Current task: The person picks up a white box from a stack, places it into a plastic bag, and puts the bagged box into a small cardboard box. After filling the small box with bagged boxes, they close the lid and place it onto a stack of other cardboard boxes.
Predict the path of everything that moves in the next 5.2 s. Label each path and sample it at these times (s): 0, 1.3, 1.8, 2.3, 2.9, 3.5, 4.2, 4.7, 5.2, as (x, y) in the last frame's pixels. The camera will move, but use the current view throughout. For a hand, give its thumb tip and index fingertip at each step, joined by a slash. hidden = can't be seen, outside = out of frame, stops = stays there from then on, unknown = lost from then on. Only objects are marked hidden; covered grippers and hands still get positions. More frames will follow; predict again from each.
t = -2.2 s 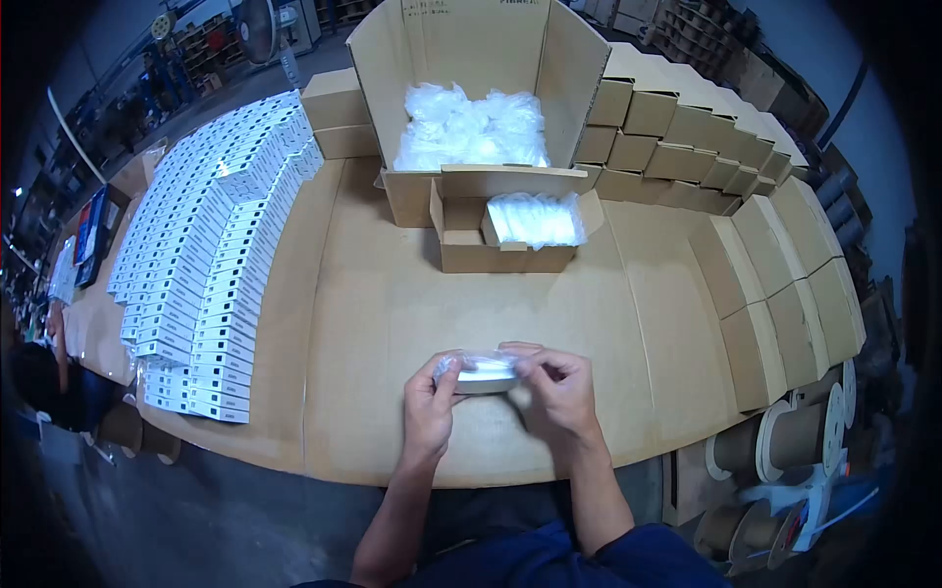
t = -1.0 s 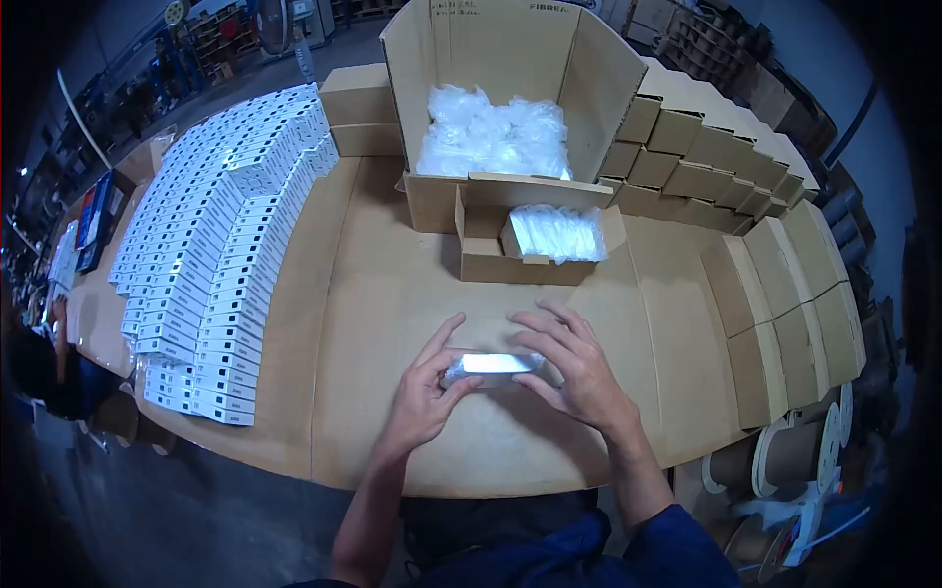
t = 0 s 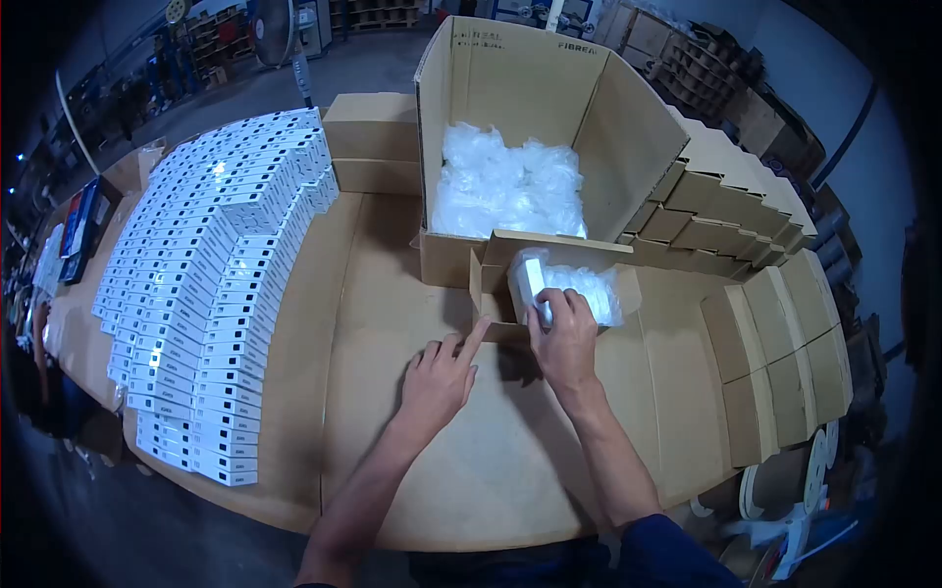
small white box: hidden (248, 211) (258, 218) (572, 161) (600, 158) (619, 293) (613, 414) (586, 440) (582, 449)
clear plastic bag: hidden hidden hidden hidden (538, 164) (577, 339) (563, 496) (540, 461) (561, 472)
left hand: (470, 372)/(483, 318) (238, 229)/(236, 191) (243, 249)/(241, 221) (469, 209)/(507, 190) (530, 140)/(530, 126) (538, 277)/(522, 258) (549, 485)/(533, 465) (496, 437)/(478, 414) (566, 462)/(556, 454)
right hand: (533, 310)/(541, 302) (284, 213)/(265, 174) (285, 233)/(284, 185) (575, 181)/(553, 175) (579, 179)/(578, 156) (631, 306)/(602, 329) (595, 456)/(599, 439) (567, 465)/(569, 456) (569, 474)/(575, 467)

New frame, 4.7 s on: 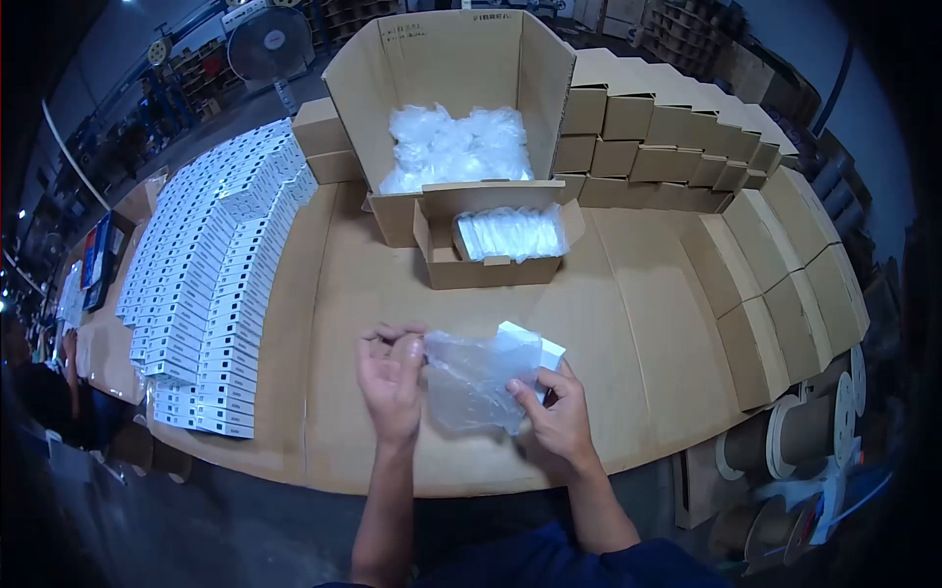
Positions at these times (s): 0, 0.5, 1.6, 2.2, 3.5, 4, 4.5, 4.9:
small white box: (527, 362) (523, 370) (536, 333) (476, 358) (467, 382) (478, 380) (471, 378) (471, 385)
clear plastic bag: (474, 381) (497, 392) (496, 397) (479, 403) (468, 379) (479, 376) (471, 371) (472, 380)
left hand: (421, 352)/(403, 330) (496, 379)/(480, 367) (505, 424)/(488, 390) (455, 389)/(464, 369) (416, 370)/(445, 349) (456, 374)/(465, 360) (434, 357)/(451, 364) (430, 363)/(435, 343)
right hand: (508, 388)/(513, 381) (510, 397)/(519, 392) (564, 349)/(551, 343) (519, 366)/(489, 342) (510, 373)/(508, 365) (519, 355)/(523, 351) (503, 400)/(493, 391) (494, 398)/(485, 373)

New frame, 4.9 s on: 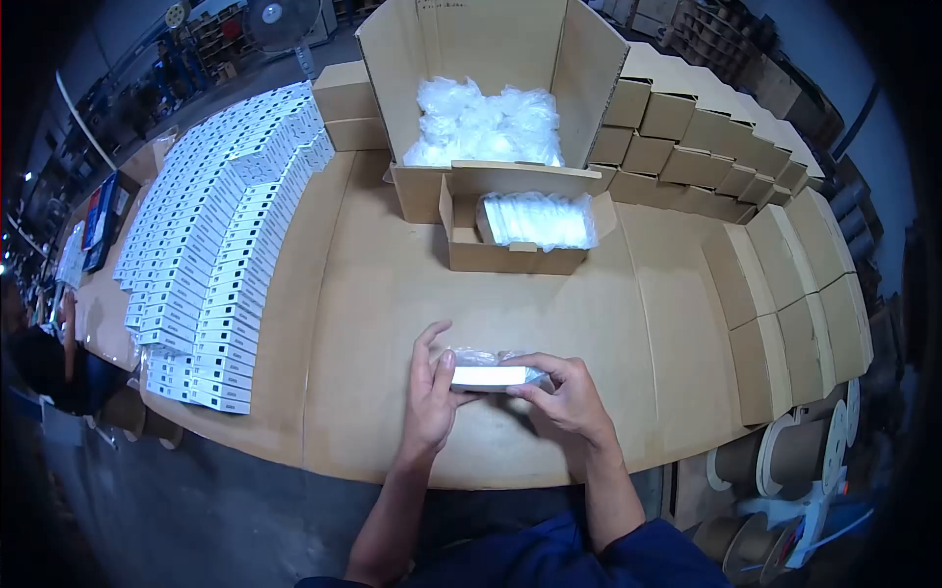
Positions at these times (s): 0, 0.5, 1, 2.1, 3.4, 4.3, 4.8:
small white box: (490, 378) (484, 368) (491, 214) (481, 217) stops
clear plastic bag: (490, 372) (481, 368) (485, 213) (478, 214) hidden hidden hidden
small white box: hidden hidden hidden hidden (250, 167) (522, 80) (525, 96)
left hand: (448, 350)/(453, 329) (469, 379)/(471, 356) (435, 296)/(435, 240) (414, 280)/(426, 232) (237, 178)/(239, 162) (457, 140)/(455, 133) (475, 98)/(472, 95)
right hand: (512, 393)/(505, 365) (514, 383)/(509, 361) (511, 246)/(523, 235) (473, 243)/(486, 230) (272, 165)/(258, 120) (524, 77)/(505, 82) (503, 119)/(506, 98)

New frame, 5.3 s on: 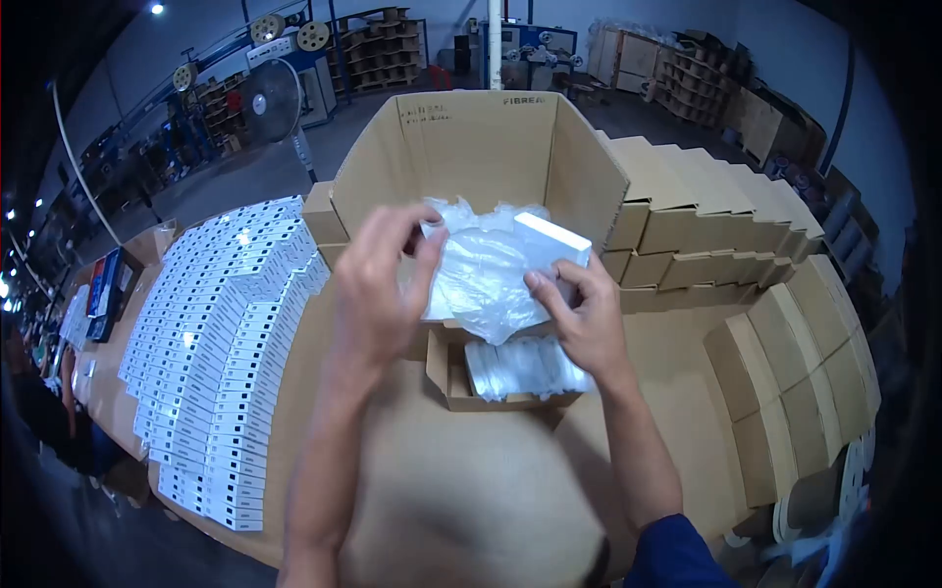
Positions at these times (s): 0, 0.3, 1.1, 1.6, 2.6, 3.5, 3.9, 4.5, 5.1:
small white box: (549, 259) (560, 383) (572, 519) (578, 539) (509, 519) (494, 529) stops
clear plastic bag: (487, 282) (516, 432) (495, 528) (505, 547) (498, 545) (493, 538) (498, 532) (487, 530) (481, 530)
left hand: (439, 234)/(433, 219) (518, 418)/(512, 400) (506, 570)/(481, 523) (506, 571)/(500, 542) (472, 528)/(489, 515) (448, 532)/(464, 493) (453, 532)/(467, 497) (464, 521)/(478, 512) (450, 524)/(451, 500)
right hand: (527, 282)/(541, 282) (533, 420)/(547, 417) (537, 550)/(544, 545) (581, 558)/(634, 538) (519, 512)/(528, 493) (531, 523)/(530, 520) (507, 540)/(516, 504) (537, 527)/(531, 519) (504, 541)/(500, 521)

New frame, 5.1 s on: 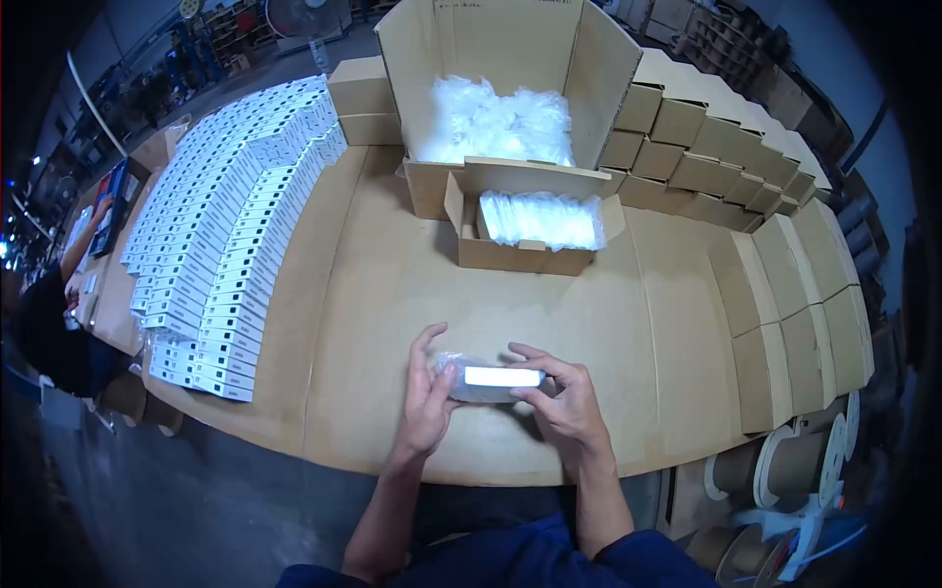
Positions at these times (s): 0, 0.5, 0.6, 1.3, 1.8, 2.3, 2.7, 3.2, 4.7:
small white box: (500, 381) (468, 353) (469, 327) (475, 195) (470, 213) stops
clear plastic bag: (487, 378) (462, 353) (461, 326) (471, 194) (467, 211) hidden hidden hidden hidden
small white box: hidden hidden hidden hidden hidden hidden (269, 143) (267, 152) (537, 79)
left hand: (455, 365)/(457, 340) (457, 363)/(462, 336) (448, 337)/(444, 293) (414, 248)/(420, 213) (413, 248)/(419, 215) (351, 218)/(348, 172) (260, 156)/(256, 124) (257, 167)/(259, 147) (491, 55)/(485, 56)
right hand: (509, 395)/(507, 369) (503, 372)/(501, 356) (502, 338)/(502, 323) (473, 215)/(482, 197) (454, 247)/(468, 218) (412, 246)/(410, 220) (300, 155)/(292, 122) (294, 149)/(287, 111) (515, 90)/(529, 79)

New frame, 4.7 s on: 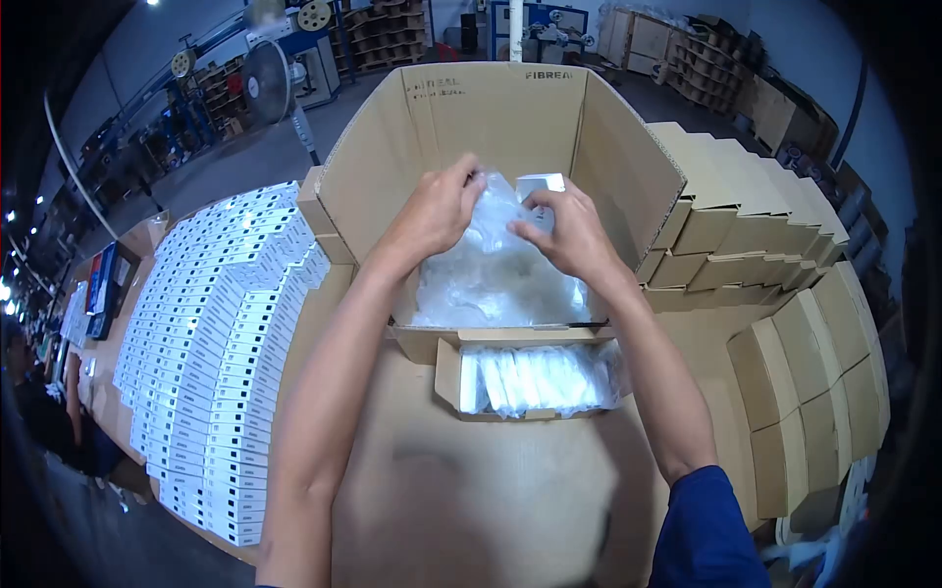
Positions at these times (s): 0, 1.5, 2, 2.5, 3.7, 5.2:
small white box: (540, 201) (574, 138) (575, 439) (555, 532) (622, 513) (506, 525)
clear plastic bag: (497, 218) (504, 183) (510, 447) (512, 561) (521, 562) (505, 553)
left hand: (481, 180)/(473, 178) (500, 165)/(479, 160) (464, 450)/(462, 430) (498, 569)/(494, 565) (518, 571)/(493, 544) (452, 536)/(483, 521)
right hand: (514, 225)/(530, 203) (553, 162)/(563, 160) (525, 478)/(533, 461) (533, 563)/(539, 555) (639, 550)/(674, 506) (545, 537)/(546, 524)

